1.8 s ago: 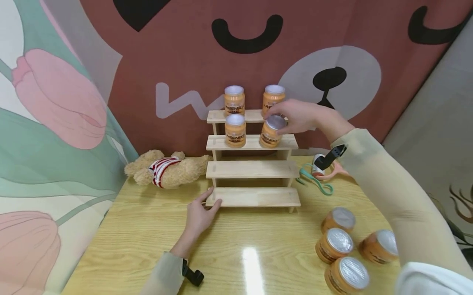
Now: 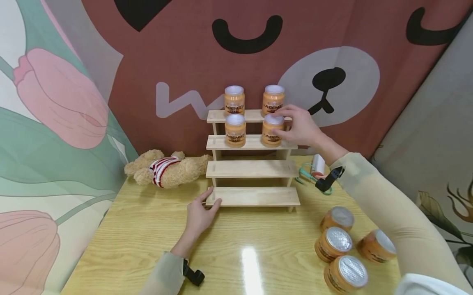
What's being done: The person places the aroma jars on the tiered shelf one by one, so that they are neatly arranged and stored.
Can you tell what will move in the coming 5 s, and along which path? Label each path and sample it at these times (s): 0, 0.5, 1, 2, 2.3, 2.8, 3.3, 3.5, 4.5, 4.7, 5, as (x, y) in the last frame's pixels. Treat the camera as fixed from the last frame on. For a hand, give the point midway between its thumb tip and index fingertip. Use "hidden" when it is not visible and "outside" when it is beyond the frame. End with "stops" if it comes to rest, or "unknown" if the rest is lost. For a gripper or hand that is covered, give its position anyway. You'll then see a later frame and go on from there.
right hand: (274, 124) (284, 119) (305, 127) (325, 153) (328, 159) (331, 171) (333, 186) (334, 195) (338, 220) (338, 221) (337, 212)

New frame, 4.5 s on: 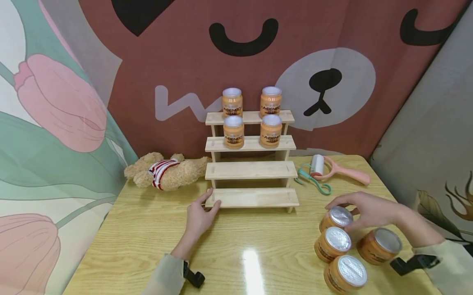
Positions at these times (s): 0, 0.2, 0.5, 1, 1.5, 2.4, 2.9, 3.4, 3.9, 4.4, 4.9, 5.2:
orange aroma jar: (336, 220) (336, 220) (333, 213) (323, 194) (310, 185) (277, 167) (257, 162) (246, 159) (241, 160) (237, 160) stops
right hand: (336, 219) (337, 221) (335, 211) (325, 189) (312, 181) (281, 161) (259, 156) (245, 156) (239, 156) (234, 156) stops

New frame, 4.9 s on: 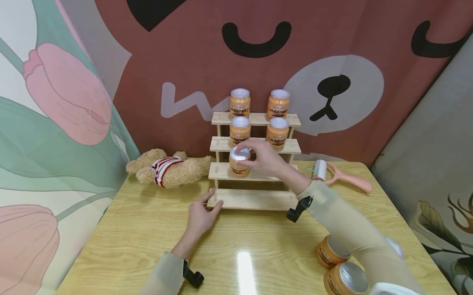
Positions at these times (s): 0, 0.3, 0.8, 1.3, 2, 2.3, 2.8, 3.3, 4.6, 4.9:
right hand: (237, 157) (238, 156) (238, 155) (240, 157) (271, 148) (295, 149) (320, 155) (341, 168) (375, 217) (378, 227)

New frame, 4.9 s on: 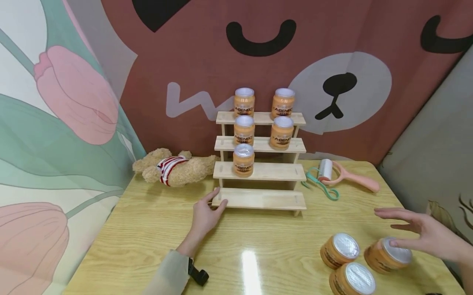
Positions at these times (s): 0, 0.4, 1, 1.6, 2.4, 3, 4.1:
orange aroma jar: (388, 255) (388, 255) (389, 255) (375, 232) (343, 191) (312, 170) (286, 162)
right hand: (385, 227) (390, 239) (389, 246) (376, 225) (346, 183) (315, 162) (286, 156)

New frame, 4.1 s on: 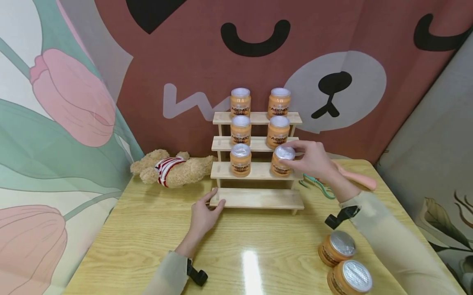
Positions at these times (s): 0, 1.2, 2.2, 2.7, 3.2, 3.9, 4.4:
right hand: (283, 155) (293, 153) (329, 190) (340, 214) (343, 232) (341, 238) (335, 235)

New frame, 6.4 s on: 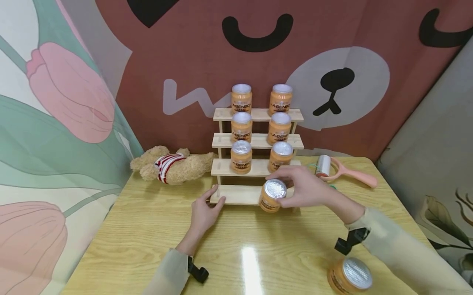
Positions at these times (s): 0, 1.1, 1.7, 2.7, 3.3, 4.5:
orange aroma jar: (273, 196) (245, 189) (243, 190) (242, 187) stops
right hand: (273, 191) (244, 185) (242, 186) (244, 184) (244, 185) (268, 177)

